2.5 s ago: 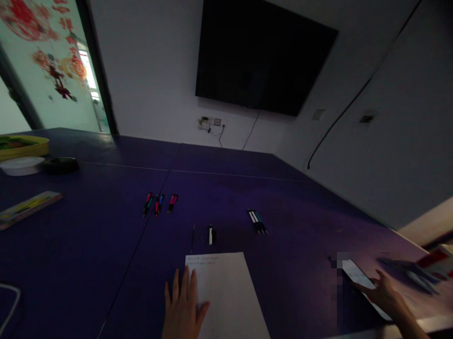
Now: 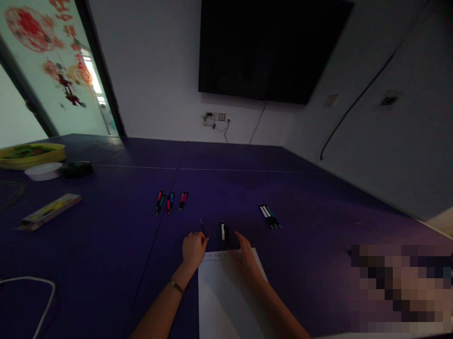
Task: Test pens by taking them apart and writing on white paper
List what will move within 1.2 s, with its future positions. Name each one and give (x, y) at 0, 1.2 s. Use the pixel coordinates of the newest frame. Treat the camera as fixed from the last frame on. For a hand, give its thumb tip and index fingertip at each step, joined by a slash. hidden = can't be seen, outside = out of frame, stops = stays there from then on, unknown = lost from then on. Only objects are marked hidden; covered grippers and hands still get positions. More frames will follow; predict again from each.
right hand: (233, 249)/(235, 234) (251, 239)/(249, 247)

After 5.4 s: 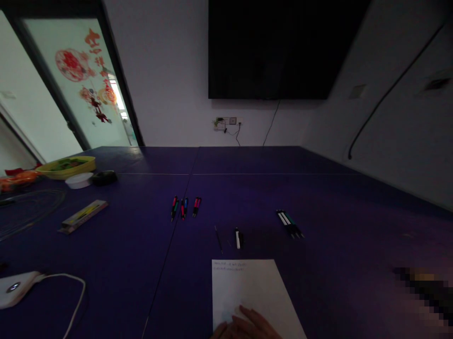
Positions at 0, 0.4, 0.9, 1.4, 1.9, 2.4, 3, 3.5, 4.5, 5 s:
thin pen refill: (218, 237) (218, 237) (214, 232) (210, 227) (221, 239) (221, 240) (221, 240) (222, 240) (224, 242) (224, 245)

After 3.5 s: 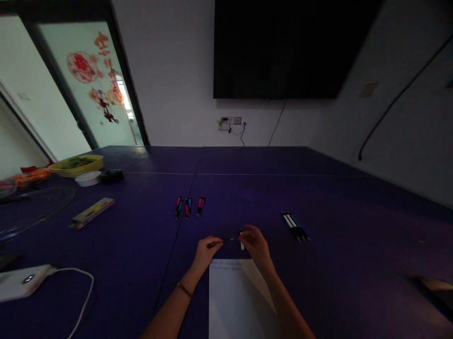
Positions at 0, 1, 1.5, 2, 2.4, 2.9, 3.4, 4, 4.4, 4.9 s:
thin pen refill: (225, 240) (227, 243) (227, 245) (250, 218) (249, 216) (239, 226) (234, 236) stops
white pen barrel: (242, 242) (242, 242) (242, 242) (242, 242) (247, 235) (228, 235) (217, 232) (221, 237) stops
left hand: (222, 244)/(224, 244) (224, 246)/(225, 246) (226, 250)/(226, 250) (230, 247)/(237, 244) (241, 248)/(245, 248) (222, 238)/(225, 236) (217, 236)/(220, 234) (222, 241)/(224, 239) (222, 241)/(224, 240) (228, 248)/(232, 240)
right hand: (239, 240)/(244, 229) (234, 244)/(237, 231) (231, 248)/(229, 243) (261, 229)/(262, 228) (262, 229)/(263, 227) (252, 233)/(252, 232) (247, 240)/(245, 240) (241, 242)/(239, 242) (240, 243)/(238, 244) (238, 244)/(235, 242)

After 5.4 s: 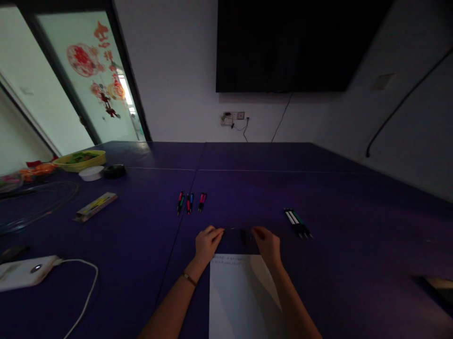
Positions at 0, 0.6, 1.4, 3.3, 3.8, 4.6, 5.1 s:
black lower pen tube: (243, 235) (239, 236) (239, 230) (228, 226) (229, 228) (233, 231) (233, 232)
right hand: (253, 230)/(250, 230) (247, 241)/(244, 241) (247, 232)/(243, 231) unknown

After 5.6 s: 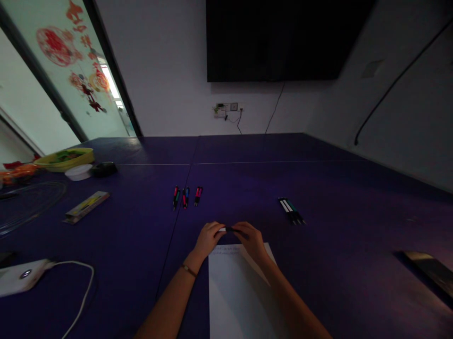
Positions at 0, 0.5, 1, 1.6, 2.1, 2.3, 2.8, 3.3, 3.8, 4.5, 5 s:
left hand: (226, 233)/(226, 228) (226, 236)/(229, 232) (228, 238)/(231, 232) (228, 236)/(229, 232) (229, 238)/(229, 234) (228, 238)/(230, 234) (228, 237)/(230, 233) (227, 237)/(230, 233) (225, 234)/(228, 232) (226, 235)/(228, 233) (225, 229)/(220, 216)
right hand: (235, 232)/(231, 230) (234, 234)/(231, 234) (233, 233)/(231, 237) (237, 233)/(238, 239) (235, 236)/(238, 239) (236, 234)/(241, 243) (236, 236)/(240, 240) (236, 235)/(240, 237) (235, 234)/(237, 240) (234, 236)/(233, 236) (234, 230)/(233, 243)

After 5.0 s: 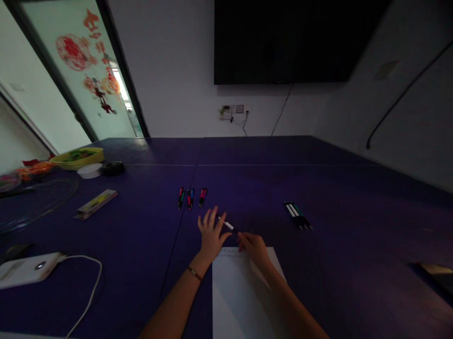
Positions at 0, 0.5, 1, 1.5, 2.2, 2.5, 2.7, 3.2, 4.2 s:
white pen barrel: (227, 224) (219, 223) (220, 223) (215, 221) (216, 221) (217, 222) (219, 222) stops
black lower pen tube: (236, 231) (229, 234) (230, 233) (227, 226) (228, 226) (228, 226) (230, 227) stops
black rubber pen grip: (238, 233) (231, 236) (232, 235) (229, 227) (231, 227) (231, 227) (232, 228) stops
small pen tip cone: (251, 231) (251, 231) (251, 231) (250, 230) (241, 230) (239, 232) stops
left hand: (229, 231)/(224, 218) (217, 220)/(217, 219) (218, 220)/(219, 218) (213, 219)/(214, 219) (214, 219)/(214, 220) (215, 220)/(215, 220) (216, 221)/(216, 220) stops
right hand: (238, 233)/(237, 245) (233, 237)/(235, 245) (233, 236)/(234, 249) (252, 231)/(245, 229) (240, 233)/(240, 233) (239, 234)/(239, 234) (239, 233)/(239, 233) (243, 229)/(240, 238) (237, 234)/(238, 240)

